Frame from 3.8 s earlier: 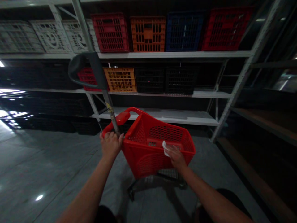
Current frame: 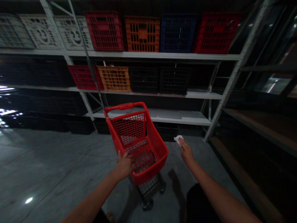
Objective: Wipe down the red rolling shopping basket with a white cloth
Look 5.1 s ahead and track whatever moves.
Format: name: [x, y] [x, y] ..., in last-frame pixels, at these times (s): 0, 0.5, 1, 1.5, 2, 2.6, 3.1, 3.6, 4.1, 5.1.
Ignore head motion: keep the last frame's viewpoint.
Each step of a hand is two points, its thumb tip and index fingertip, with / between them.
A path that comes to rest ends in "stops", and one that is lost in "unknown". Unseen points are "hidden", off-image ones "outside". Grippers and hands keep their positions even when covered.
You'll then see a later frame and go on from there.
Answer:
red rolling shopping basket: hidden [134, 143] [133, 145] [136, 145] [137, 144] [135, 144] [132, 145] [128, 148] [130, 147] [134, 148]
white cloth: [179, 140] [162, 153] [156, 159] [154, 146] [150, 161] [135, 169] [135, 158] [147, 134] [137, 147] [168, 133]
right hand: [181, 147]/[175, 139] [167, 162]/[160, 156] [161, 165]/[154, 161] [157, 149]/[151, 148] [154, 163]/[146, 162] [139, 176]/[130, 175] [138, 160]/[132, 161] [151, 135]/[147, 134] [136, 151]/[133, 153] [172, 135]/[169, 133]

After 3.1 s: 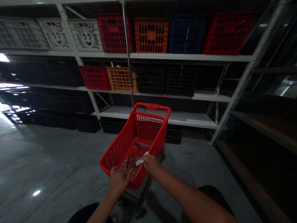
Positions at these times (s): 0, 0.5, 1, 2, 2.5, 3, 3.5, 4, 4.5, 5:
red rolling shopping basket: [139, 146] [135, 149] [137, 148] [141, 149] [144, 147] [143, 145] [141, 145] [144, 144] [145, 147] [143, 147]
white cloth: [142, 159] [154, 136] [144, 148] [177, 135] [185, 134] [184, 134] [176, 142] [195, 115] [190, 127] [184, 141]
left hand: [132, 169]/[130, 177] [117, 167]/[115, 174] [127, 162]/[123, 166] [120, 161]/[117, 164] [158, 141]/[154, 144] [161, 143]/[155, 148] [158, 144]/[152, 149] [153, 146]/[148, 151] [148, 149]/[143, 153] [144, 148]/[140, 152]
right hand: [145, 162]/[139, 162] [157, 137]/[153, 135] [143, 152]/[140, 154] [180, 138]/[178, 136] [186, 136]/[187, 134] [186, 137]/[185, 135] [179, 144]/[177, 143] [195, 120]/[192, 118] unknown

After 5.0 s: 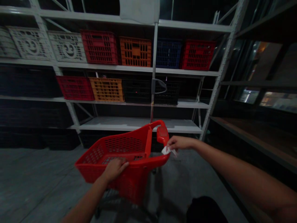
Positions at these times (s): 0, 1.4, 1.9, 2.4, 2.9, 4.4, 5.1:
red rolling shopping basket: [128, 161] [124, 156] [122, 155] [122, 153] [122, 153] [128, 153] [122, 155]
white cloth: [167, 150] [158, 128] [146, 146] [143, 144] [148, 143] [157, 136] [143, 137]
left hand: [128, 162]/[124, 167] [154, 163]/[148, 166] [150, 164]/[144, 167] [146, 163]/[140, 166] [145, 164]/[140, 166] [126, 173]/[119, 177] [141, 160]/[136, 148]
right hand: [169, 148]/[167, 150] [157, 130]/[157, 130] [147, 144]/[146, 148] [147, 151]/[146, 153] [152, 145]/[145, 144] [159, 141]/[156, 137] [147, 135]/[145, 138]

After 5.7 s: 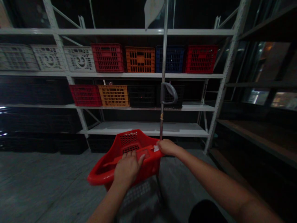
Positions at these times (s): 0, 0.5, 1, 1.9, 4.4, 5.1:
red rolling shopping basket: [132, 160] [134, 158] [133, 157] [135, 156] [132, 155] [135, 153]
white cloth: [156, 148] [155, 154] [149, 157] [163, 141] [162, 151] [151, 152]
left hand: [143, 156]/[136, 155] [139, 153]/[134, 150] [133, 155]/[130, 150] [134, 153]/[130, 149] [131, 153]/[129, 149] [130, 151]/[129, 147]
right hand: [158, 146]/[158, 148] [158, 165]/[152, 163] [153, 166]/[147, 166] [162, 142]/[159, 143] [159, 151]/[161, 148] [152, 151]/[156, 150]

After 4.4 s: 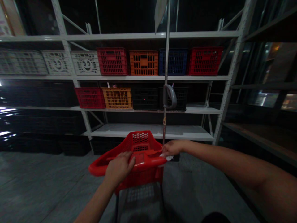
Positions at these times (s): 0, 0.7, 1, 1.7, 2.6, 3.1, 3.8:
red rolling shopping basket: [135, 160] [138, 158] [138, 158] [135, 160] [137, 179] [149, 187] [158, 181]
white cloth: [166, 156] [155, 157] [150, 158] [154, 145] [152, 166] [150, 142] [147, 182]
left hand: [134, 157]/[132, 153] [133, 156]/[133, 151] [132, 155]/[132, 151] [154, 164]/[151, 162] [154, 187]/[146, 189] [151, 194]/[141, 200] [137, 191]/[135, 190]
right hand: [163, 156]/[166, 153] [156, 156]/[160, 155] [147, 152]/[149, 159] [154, 146]/[153, 141] [149, 166]/[149, 162] [151, 142]/[151, 134] [156, 186]/[147, 171]

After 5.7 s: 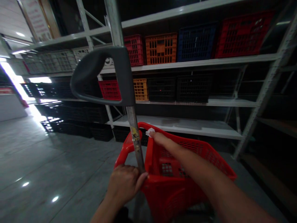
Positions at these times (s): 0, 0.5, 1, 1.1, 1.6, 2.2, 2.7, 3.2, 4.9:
red rolling shopping basket: [173, 170] [173, 169] [175, 171] [174, 171] [173, 167] [171, 162] [171, 161] [170, 162] [173, 173]
white cloth: hidden [151, 168] [164, 163] [184, 166] [152, 160] [211, 164] [161, 156] [224, 161] hidden
left hand: [146, 174]/[136, 180] [145, 165]/[138, 168] [143, 159]/[135, 163] [141, 158]/[134, 163] [140, 156]/[133, 159] [141, 151]/[132, 154] [140, 151]/[131, 155] [139, 149]/[134, 148] unknown

